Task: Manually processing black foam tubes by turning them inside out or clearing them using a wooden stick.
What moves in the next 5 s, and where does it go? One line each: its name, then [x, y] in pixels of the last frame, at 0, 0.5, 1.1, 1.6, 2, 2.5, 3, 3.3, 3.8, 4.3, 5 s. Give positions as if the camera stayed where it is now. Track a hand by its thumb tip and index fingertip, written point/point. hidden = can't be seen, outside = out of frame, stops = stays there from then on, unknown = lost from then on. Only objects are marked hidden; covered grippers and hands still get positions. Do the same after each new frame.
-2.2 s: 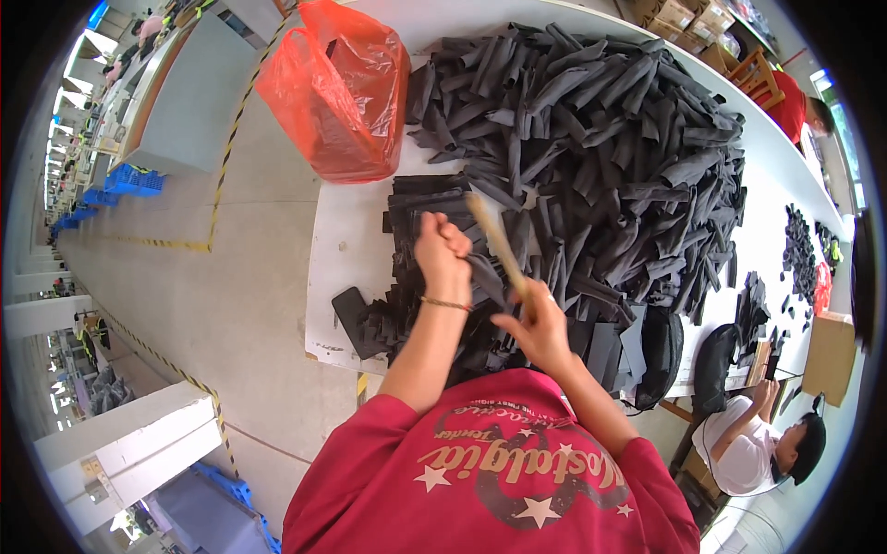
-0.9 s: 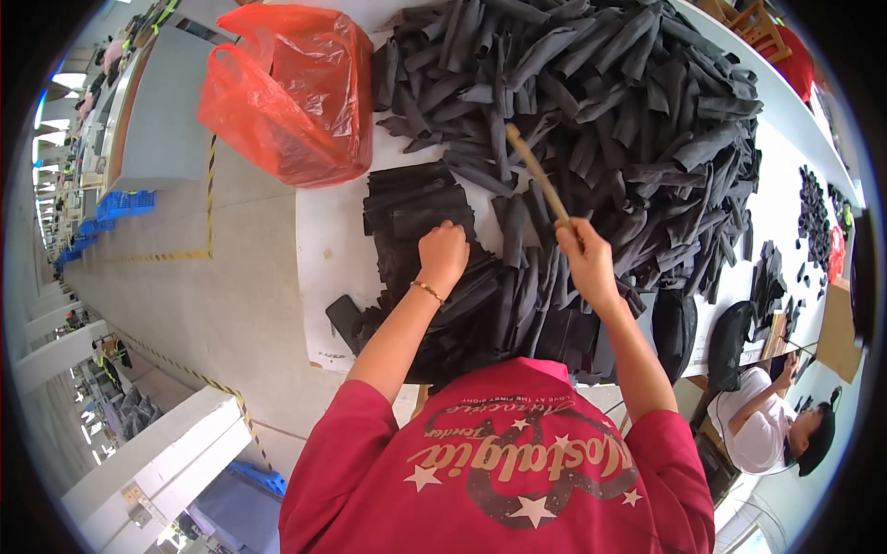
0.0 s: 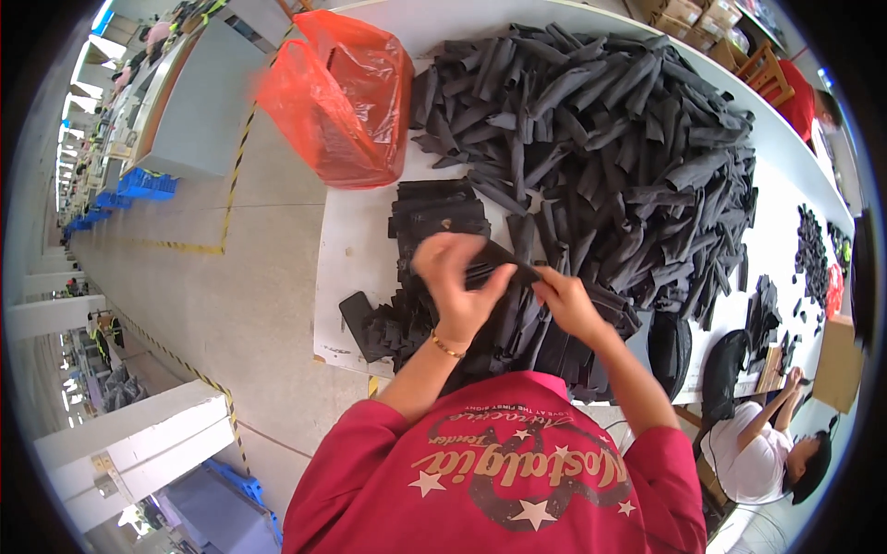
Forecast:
wooden stick: [492, 253] [480, 304] [493, 328] [511, 259] [542, 167] [593, 85] [551, 262] [547, 275] [542, 285] [458, 270] [494, 370]
black foam tube: [495, 256] [449, 269] [455, 277] [496, 295] [516, 254] hidden hidden hidden hidden hidden hidden
black foam tube: hidden hidden hidden hidden hidden hidden [463, 275] [463, 279] [470, 280] [462, 276] [413, 270]
left hand: [506, 264]/[484, 240] [443, 235]/[456, 239] [438, 243]/[453, 247] [441, 235]/[455, 238] [515, 279]/[516, 285] [495, 278]/[488, 275] [454, 272]/[450, 269] [457, 277]/[452, 274] [463, 278]/[458, 277] [450, 257]/[461, 244] [372, 226]/[390, 236]
right hand: [538, 286]/[530, 274] [500, 330]/[502, 328] [519, 363]/[523, 362] [502, 314]/[511, 302] [521, 231]/[529, 248] [586, 134]/[592, 131] [606, 280]/[602, 270] [598, 282]/[593, 273] [592, 292]/[587, 280] [502, 311]/[493, 294] [533, 391]/[537, 390]

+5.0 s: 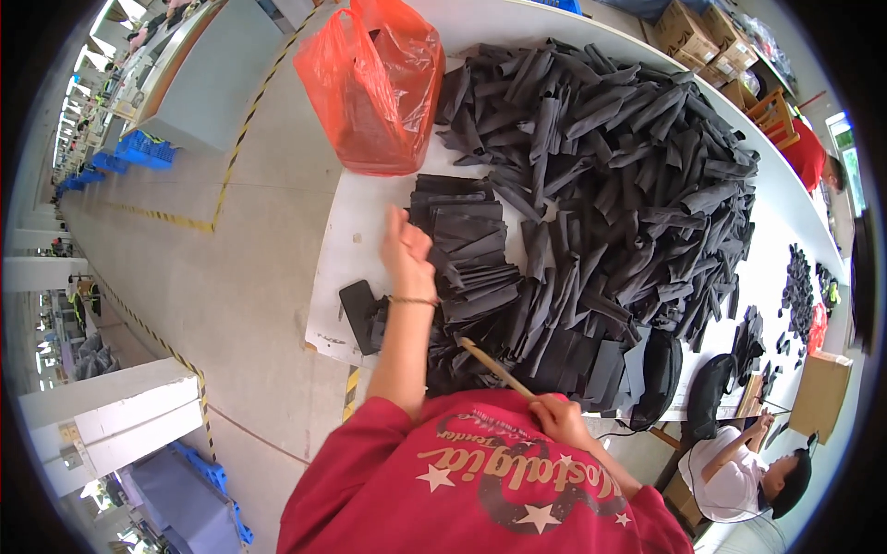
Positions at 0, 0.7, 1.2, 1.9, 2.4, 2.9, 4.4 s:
wooden stick: [499, 371] [539, 219] [487, 178] [690, 78] [598, 241] [578, 271] [485, 278]
black foam tube: [434, 260] [539, 283] [492, 240] hidden hidden hidden hidden
left hand: [399, 210]/[415, 222] [540, 292]/[531, 297] [501, 246]/[500, 270] [467, 247]/[467, 243] [495, 261]/[493, 258] [508, 272]/[503, 268] [485, 258]/[495, 250]
right hand: [536, 395]/[540, 394] [555, 268]/[560, 277] [502, 237]/[507, 235] [667, 96]/[661, 104] [601, 281]/[597, 277] [587, 313]/[585, 308] [521, 318]/[513, 305]

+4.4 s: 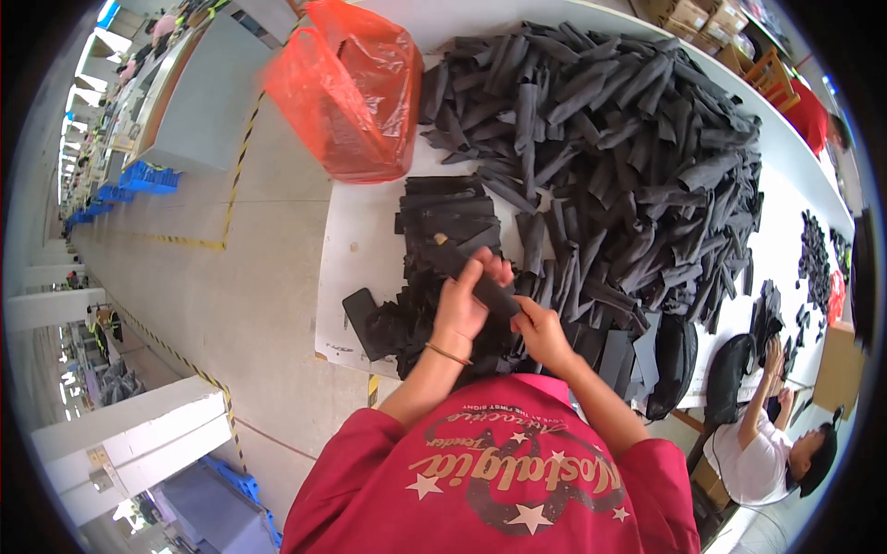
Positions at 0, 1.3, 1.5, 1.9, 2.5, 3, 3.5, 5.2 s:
wooden stick: [480, 277] [522, 332] [505, 382] [456, 358] [516, 274] [611, 98] [567, 275] [522, 345]
black foam tube: [482, 281] [485, 273] [464, 262] [417, 253] [475, 333] hidden hidden hidden
left hand: [473, 258]/[484, 249] [472, 215]/[487, 221] [431, 209]/[443, 217] [380, 213]/[389, 219] [424, 204]/[431, 216] [520, 282]/[510, 277] [494, 279]/[488, 273] [424, 221]/[444, 232]
right hand: [519, 315]/[511, 301] [555, 380]/[555, 381] [543, 392]/[550, 380] [485, 375]/[491, 367] [521, 326]/[524, 327] [613, 162]/[612, 154] [624, 290]/[618, 278] [547, 381]/[554, 374]

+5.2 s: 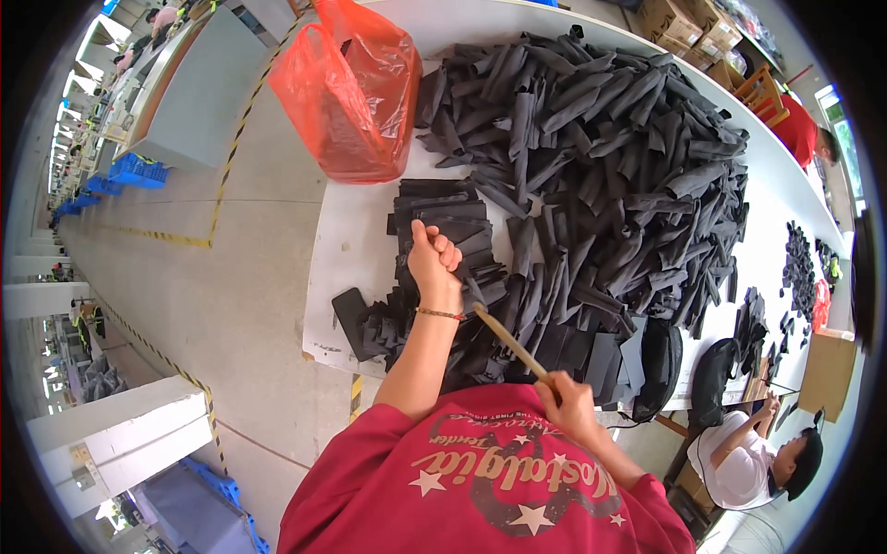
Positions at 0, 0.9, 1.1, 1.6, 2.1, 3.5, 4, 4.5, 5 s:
wooden stick: [513, 345] [615, 83] [690, 65] [571, 207] [555, 267] [480, 261] [484, 253] [486, 277] [518, 315]
black foam tube: [463, 284] [551, 165] [615, 94] hidden hidden hidden hidden hidden hidden
left hand: [418, 219]/[437, 231] [535, 213]/[537, 237] [487, 243]/[495, 260] [477, 265]/[473, 264] [480, 259]/[478, 253] [481, 248]/[490, 247] [484, 231]/[492, 236] [476, 226]/[482, 233] [448, 214]/[461, 220]
right hand: [538, 380]/[544, 373] [589, 125]/[582, 128] [651, 67]/[641, 73] [589, 245]/[585, 246] [577, 304]/[578, 298] [508, 304]/[506, 292] [506, 302]/[509, 299] [496, 313]/[500, 310] [535, 351]/[548, 341]

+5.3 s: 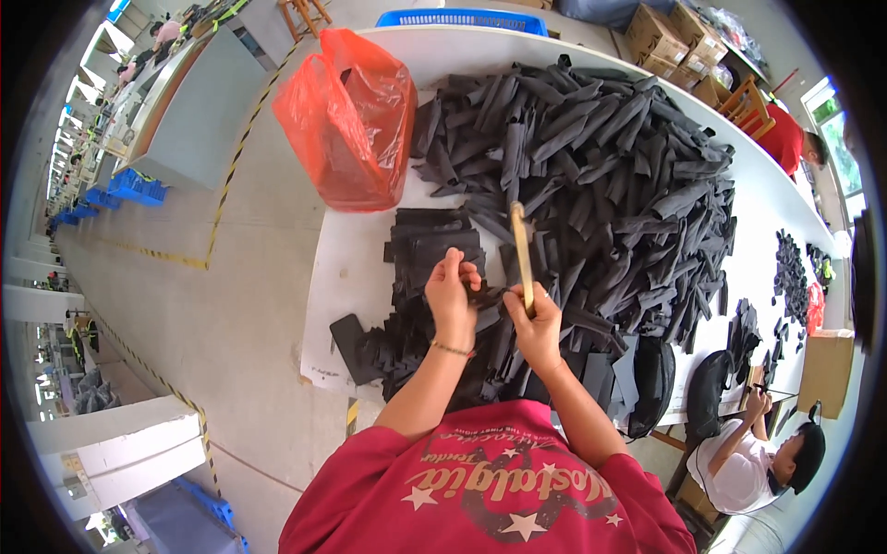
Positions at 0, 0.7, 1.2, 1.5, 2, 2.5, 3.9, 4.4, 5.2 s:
wooden stick: [524, 258] [562, 50] [546, 182] [549, 272] [544, 283] [531, 281] [480, 295] [464, 331] [486, 270]
black foam tube: [489, 295] [513, 109] hidden hidden hidden hidden hidden hidden hidden
black foam tube: hidden hidden hidden hidden hidden [456, 259] [479, 293] [442, 306] [483, 306]
left hand: [461, 247]/[467, 252] [443, 266]/[452, 283] [445, 280]/[442, 278] [473, 284]/[470, 282] [469, 276]/[466, 269] [464, 267]/[457, 261] [488, 292]/[468, 262] [435, 274]/[445, 280] [486, 292]/[487, 287]
right hand: [510, 295]/[515, 295] [524, 80]/[518, 90] [559, 220]/[553, 219] [564, 309]/[561, 307] [562, 321]/[560, 317] [567, 308]/[568, 303] [520, 326]/[513, 309] [482, 354]/[483, 351] [500, 311]/[507, 315]

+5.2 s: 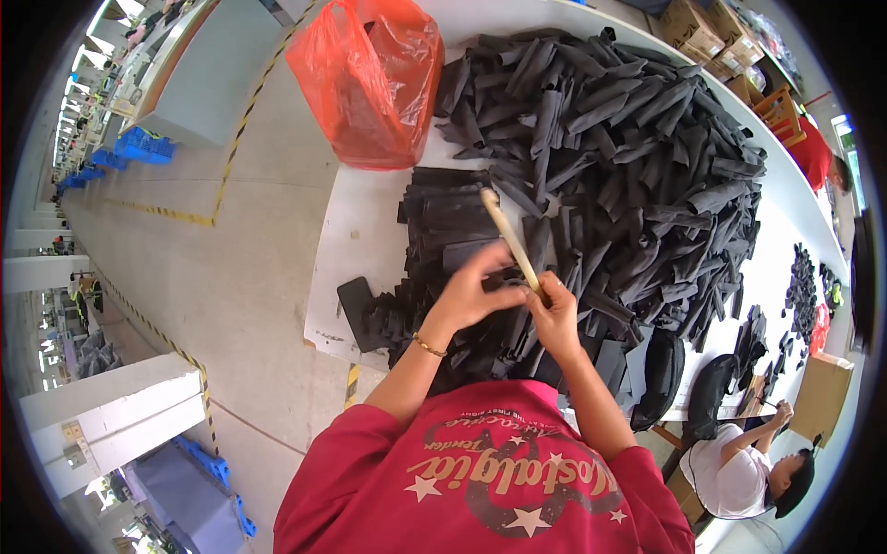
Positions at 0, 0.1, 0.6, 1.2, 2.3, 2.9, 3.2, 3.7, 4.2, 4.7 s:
wooden stick: [513, 242] [515, 239] [644, 52] [543, 241] [514, 257] [475, 248] [475, 367] [513, 220] [626, 22] [542, 227]
black foam tube: [506, 281] [519, 296] hidden hidden hidden hidden hidden hidden hidden hidden
black foam tube: hidden hidden hidden [475, 223] [512, 257] [476, 251] [430, 246] [495, 256] [561, 50] hidden
left hand: [511, 267]/[511, 260] [532, 301]/[532, 305] [501, 258]/[499, 264] [481, 223]/[480, 218] [515, 261]/[514, 251] [472, 227]/[484, 232] [396, 187]/[413, 192] [483, 226]/[490, 221] [489, 251]/[490, 261] [470, 220]/[469, 215]
right hand: [523, 288]/[530, 292] [532, 281]/[539, 285] [620, 76]/[619, 81] [583, 265]/[584, 252] [557, 279]/[551, 261] [498, 299]/[499, 298] [519, 378]/[523, 377] [513, 259]/[515, 256] [600, 54]/[598, 69] [590, 246]/[585, 234]

